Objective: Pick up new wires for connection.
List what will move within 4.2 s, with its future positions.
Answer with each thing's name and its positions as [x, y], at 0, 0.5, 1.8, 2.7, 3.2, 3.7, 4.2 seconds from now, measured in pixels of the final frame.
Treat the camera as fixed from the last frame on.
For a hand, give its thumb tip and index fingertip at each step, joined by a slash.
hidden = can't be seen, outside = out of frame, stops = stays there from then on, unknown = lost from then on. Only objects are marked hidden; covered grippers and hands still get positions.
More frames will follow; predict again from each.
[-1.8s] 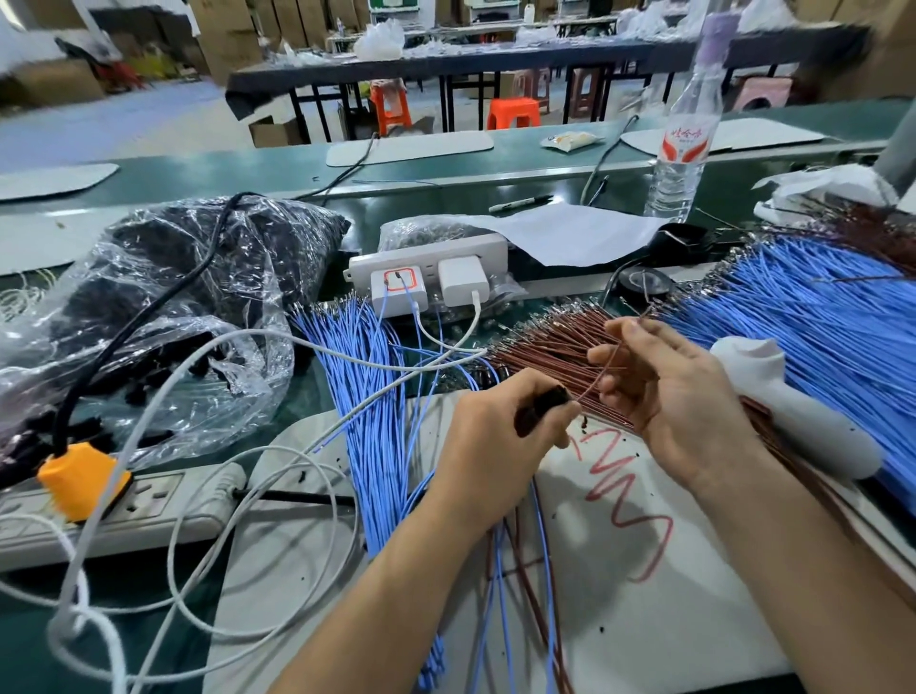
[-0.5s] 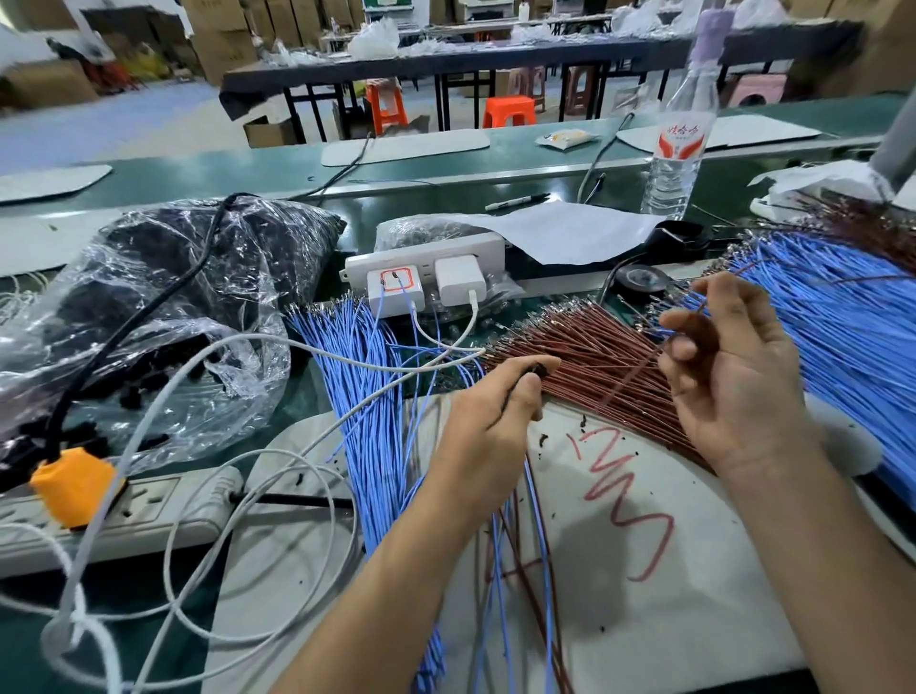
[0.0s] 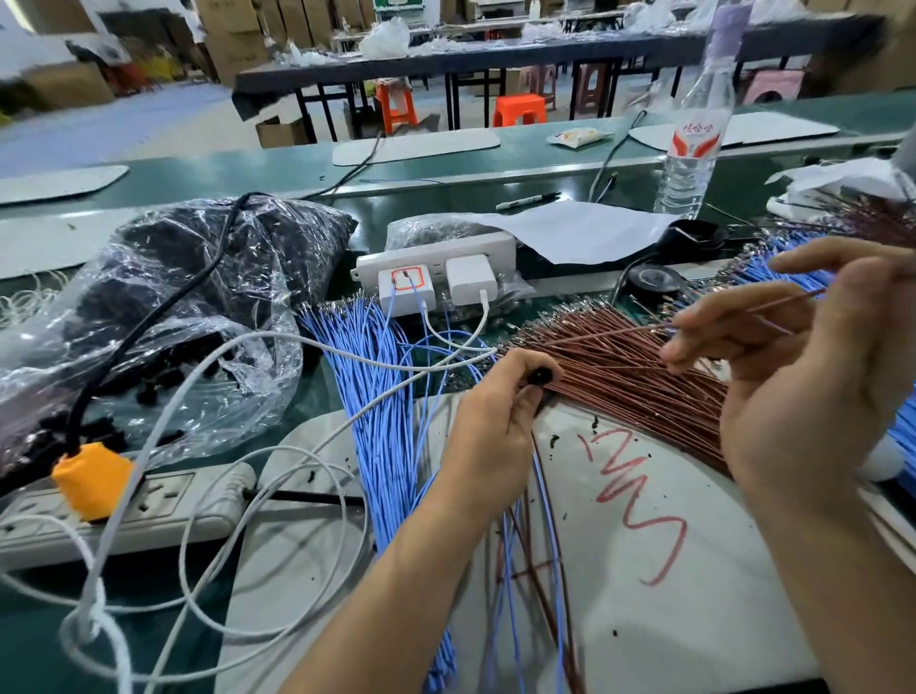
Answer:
black connector with blue lead: [540, 375] [535, 379] [561, 375] [556, 380] [555, 377] [524, 355] [431, 326]
brown wire: [694, 355] [745, 346] [757, 378] [744, 376] [730, 362] [545, 394] [472, 352]
left hand: [532, 389]/[563, 380] [526, 397]/[562, 379] [555, 387]/[571, 351] [555, 392]/[567, 360] [560, 392]/[568, 360] [541, 367]/[531, 345] [446, 330]/[434, 301]

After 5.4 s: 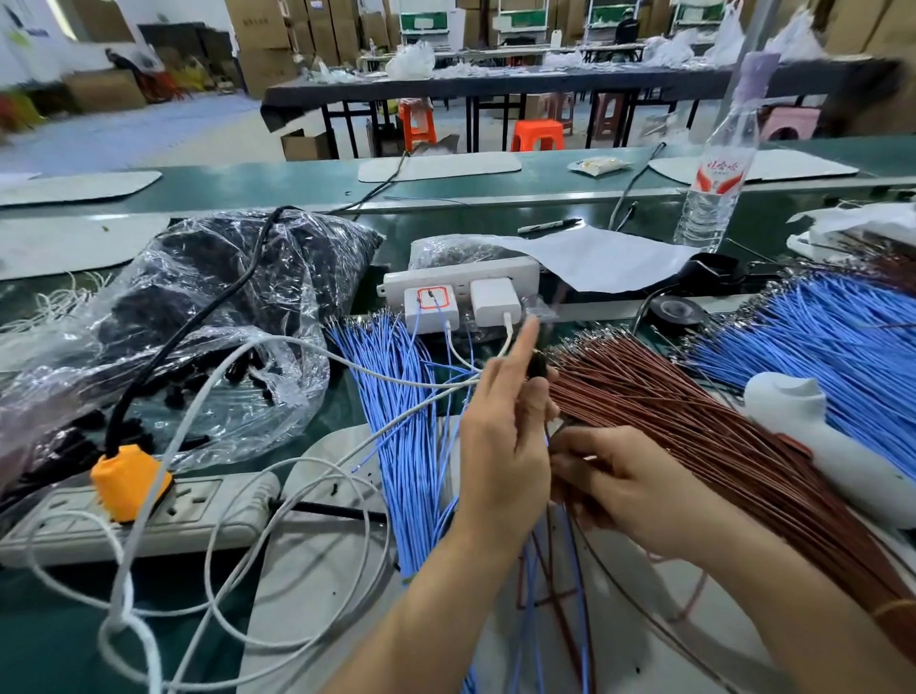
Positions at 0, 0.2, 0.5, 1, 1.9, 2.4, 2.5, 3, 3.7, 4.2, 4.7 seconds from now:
black connector with blue lead: [537, 366] [507, 358] [558, 376] [574, 382] [598, 399] [597, 409] [594, 408] [598, 419] [578, 399] [559, 385] [555, 387]
brown wire: [594, 555] [598, 574] [610, 525] [689, 559] hidden hidden hidden [686, 508] hidden hidden hidden
left hand: [537, 378]/[534, 316] [513, 367]/[507, 308] [569, 388]/[534, 309] [569, 385]/[580, 349] [593, 404]/[589, 383] [600, 417]/[591, 393] [596, 417]/[588, 394] [599, 427]/[604, 389] [590, 412]/[588, 387] [575, 397]/[570, 380] [564, 398]/[573, 374]
right hand: [548, 460]/[546, 487] [544, 514]/[549, 541] [558, 436]/[561, 439] [570, 420]/[584, 408] [581, 404]/[583, 401] [563, 418]/[576, 418] [562, 420]/[576, 426] [585, 346]/[556, 344] [508, 324]/[511, 334] [519, 324]/[514, 325] [553, 315]/[550, 308]

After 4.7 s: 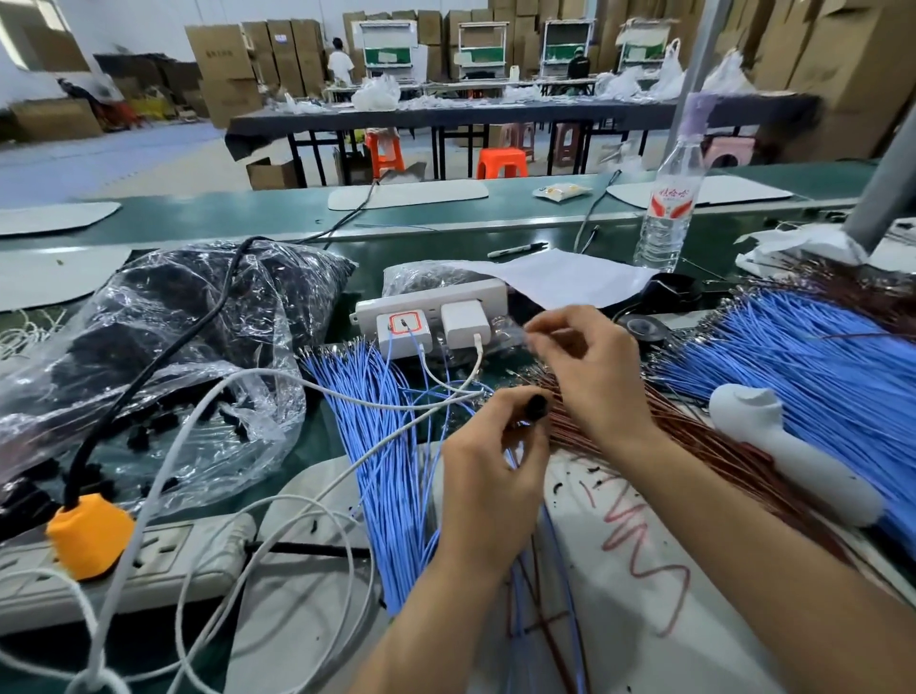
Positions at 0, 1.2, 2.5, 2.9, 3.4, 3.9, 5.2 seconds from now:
black connector with blue lead: [534, 408] [553, 418] [569, 441] [556, 416] [552, 413] [821, 301] [510, 430]
brown wire: hidden hidden [615, 489] [561, 479] [618, 425] [679, 368] [515, 546]
left hand: [543, 419]/[550, 395] [557, 426]/[563, 400] [585, 451]/[581, 435] [569, 430]/[566, 412] [558, 423]/[568, 392] [581, 430]/[599, 401] [455, 491]/[456, 450]
right hand: [527, 337]/[525, 331] [585, 388]/[582, 371] [580, 434]/[575, 431] [580, 396]/[561, 396] [577, 394]/[523, 403] [850, 290]/[817, 289] [492, 445]/[490, 416]

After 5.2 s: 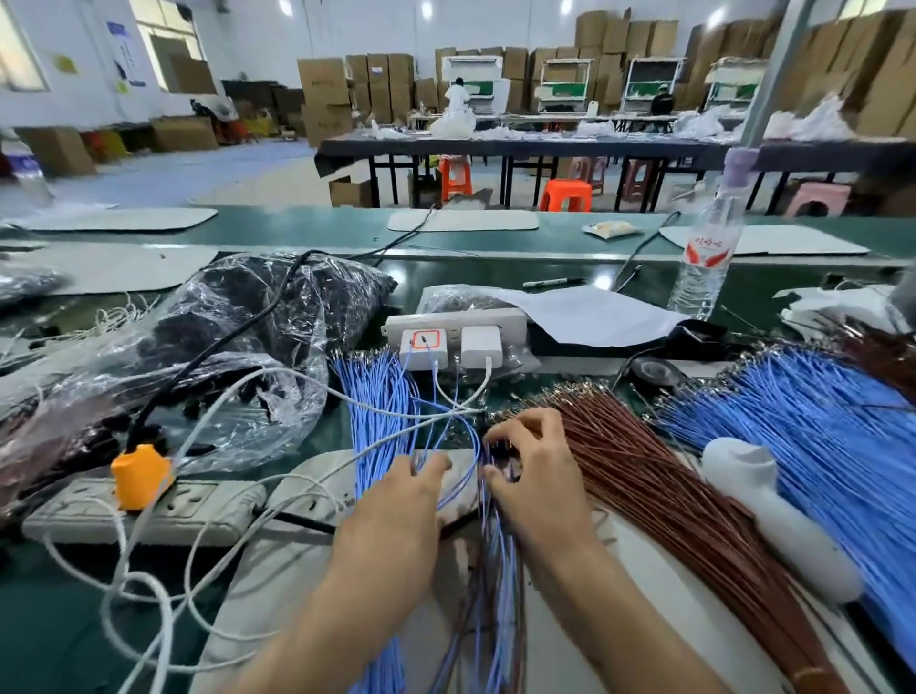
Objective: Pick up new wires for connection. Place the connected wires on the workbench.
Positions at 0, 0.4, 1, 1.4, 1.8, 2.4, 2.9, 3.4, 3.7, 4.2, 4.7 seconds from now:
blue wire: [461, 479] [455, 467] [524, 390] [718, 417] [560, 408] [565, 409] [625, 397] [611, 400] [609, 421] [603, 475] [597, 433]
small black connector: hidden hidden hidden hidden hidden hidden [492, 427] [499, 447] [504, 448] [502, 448] [499, 435]
left hand: [437, 495]/[446, 459] [446, 472]/[450, 470] [426, 469]/[431, 468] [340, 444]/[354, 440] [298, 434]/[272, 417] [331, 423]/[310, 425] [493, 445]/[503, 423] [503, 461]/[513, 436] [499, 459]/[513, 434] [506, 456]/[512, 431] [508, 444]/[489, 437]
right hand: [480, 460]/[483, 434] [456, 462]/[459, 478] [539, 394]/[547, 404] [700, 365]/[703, 355] [582, 384]/[552, 389] [580, 384]/[559, 394] [580, 401]/[574, 385] [590, 394]/[566, 396] [566, 406]/[542, 404] [536, 420]/[515, 413] [504, 430]/[490, 414]

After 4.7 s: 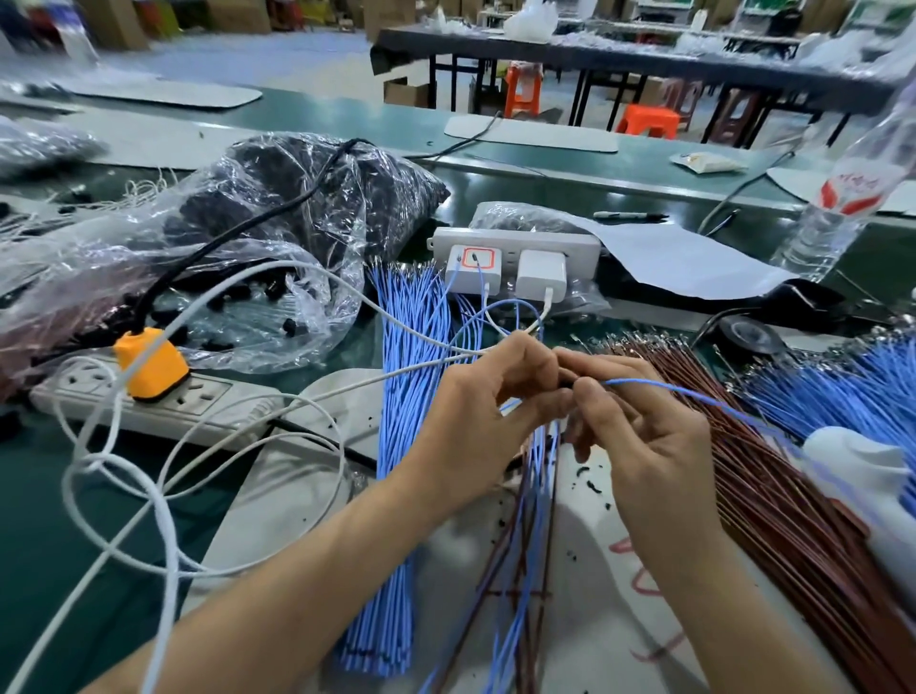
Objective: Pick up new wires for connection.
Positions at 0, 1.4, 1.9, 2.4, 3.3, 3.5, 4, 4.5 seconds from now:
blue wire: [701, 399] [541, 362] [495, 314] [472, 295] [479, 301] [479, 306] [467, 295] [486, 299]
small black connector: [564, 381] [681, 368] [596, 406] [584, 396] [570, 381] [572, 389] [547, 371] [570, 387]
left hand: [571, 393]/[553, 381] [527, 375]/[528, 266] [561, 403]/[552, 422] [564, 400]/[573, 389] [572, 398]/[585, 349] [568, 396]/[589, 361] [553, 379]/[580, 350] [576, 395]/[595, 359]
right hand: [573, 376]/[558, 353] [656, 351]/[689, 359] [573, 395]/[610, 388] [563, 396]/[596, 379] [614, 370]/[607, 352] [721, 339]/[720, 320] [683, 425]/[687, 430] [614, 374]/[608, 369]

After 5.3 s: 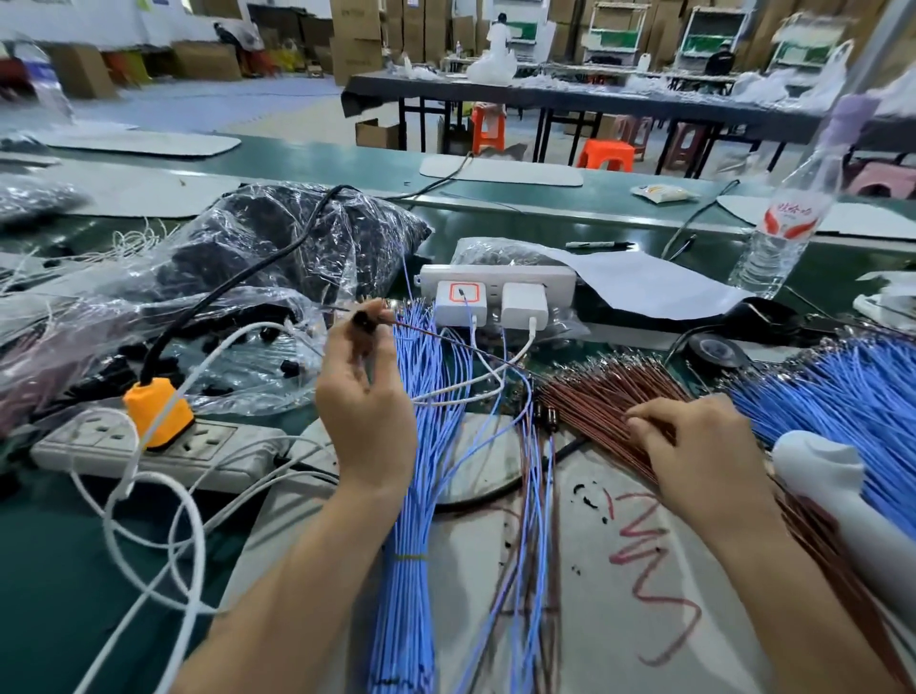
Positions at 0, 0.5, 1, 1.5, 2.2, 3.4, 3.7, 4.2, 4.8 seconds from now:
blue wire: [458, 343] [458, 333] [460, 337] [469, 344] [458, 335] [506, 430] [517, 397] [462, 349] [461, 353]
small black connector: [364, 321] [563, 426] [575, 437] [571, 435] [554, 413] [505, 359] [499, 349] [564, 414] [568, 415]
brown wire: [494, 358] [730, 307] [714, 335] [694, 337] [663, 381] [532, 464] [512, 500] [571, 575] [573, 572]
left hand: [381, 327]/[383, 305] [554, 429]/[579, 405] [572, 436]/[590, 409] [572, 434]/[589, 404] [559, 415]/[564, 392] [514, 375]/[528, 356] [504, 362]/[513, 339] [567, 420]/[573, 392] [563, 423]/[567, 400]
right hand: [630, 416]/[622, 408] [702, 359]/[698, 374] [675, 373]/[666, 390] [636, 380]/[636, 392] [588, 403]/[574, 390] [520, 473]/[517, 505] [503, 534]/[492, 545] [555, 435]/[546, 428] [549, 433]/[556, 427]

